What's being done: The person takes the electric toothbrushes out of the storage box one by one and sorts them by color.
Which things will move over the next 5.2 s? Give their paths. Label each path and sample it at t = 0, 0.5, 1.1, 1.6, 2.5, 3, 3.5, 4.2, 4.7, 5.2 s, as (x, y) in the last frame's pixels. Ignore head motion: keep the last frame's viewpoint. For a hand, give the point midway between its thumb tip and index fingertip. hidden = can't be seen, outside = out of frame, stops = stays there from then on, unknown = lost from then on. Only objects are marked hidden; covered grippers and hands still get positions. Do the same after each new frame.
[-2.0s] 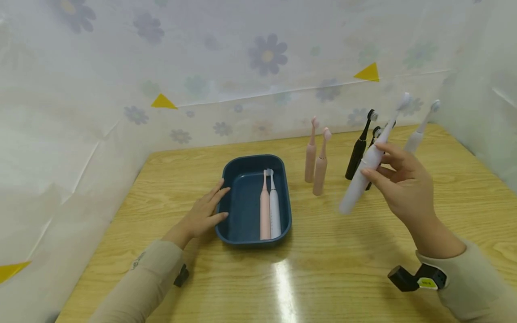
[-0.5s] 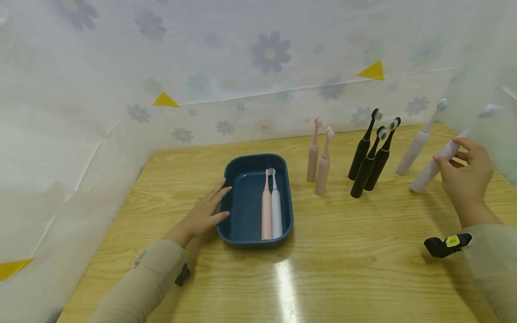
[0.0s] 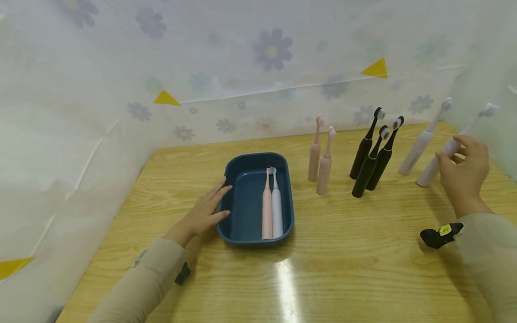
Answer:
right hand: (449, 143) (446, 145) (444, 147) (448, 149) (462, 153) (429, 158) (371, 173) (298, 195) (267, 201) (259, 209)

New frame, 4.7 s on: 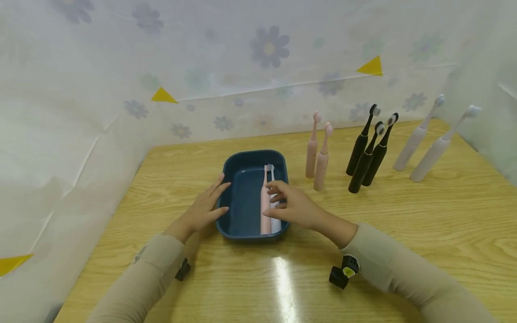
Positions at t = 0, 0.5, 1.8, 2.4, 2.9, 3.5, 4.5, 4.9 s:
pink electric toothbrush: (265, 201) (265, 201) (258, 202) (256, 202) (258, 201) (254, 197) (261, 180) (278, 173)
right hand: (266, 198) (257, 205) (253, 208) (251, 210) (253, 208) (250, 199) (262, 185) (280, 181)

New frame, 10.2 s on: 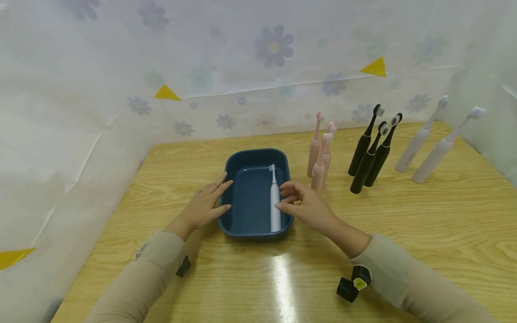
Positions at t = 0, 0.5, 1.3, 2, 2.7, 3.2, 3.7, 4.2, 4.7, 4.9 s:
white electric toothbrush: (275, 199) (275, 199) (275, 199) (273, 199) (269, 200) (265, 199) (261, 197) (261, 190) (262, 184) (265, 182)
right hand: (281, 196) (266, 199) (261, 207) (261, 206) (264, 201) (261, 201) (256, 198) (256, 190) (259, 187) (263, 188)

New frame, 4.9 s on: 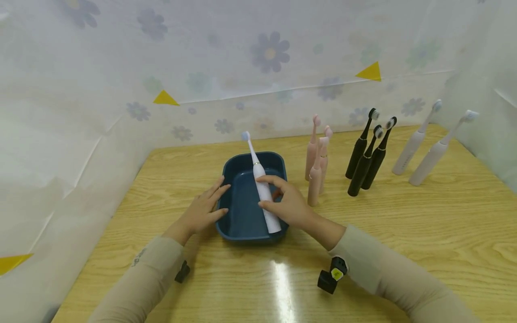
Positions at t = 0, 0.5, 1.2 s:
white electric toothbrush: (263, 186) (273, 185) (311, 172)
right hand: (260, 191) (272, 193) (311, 181)

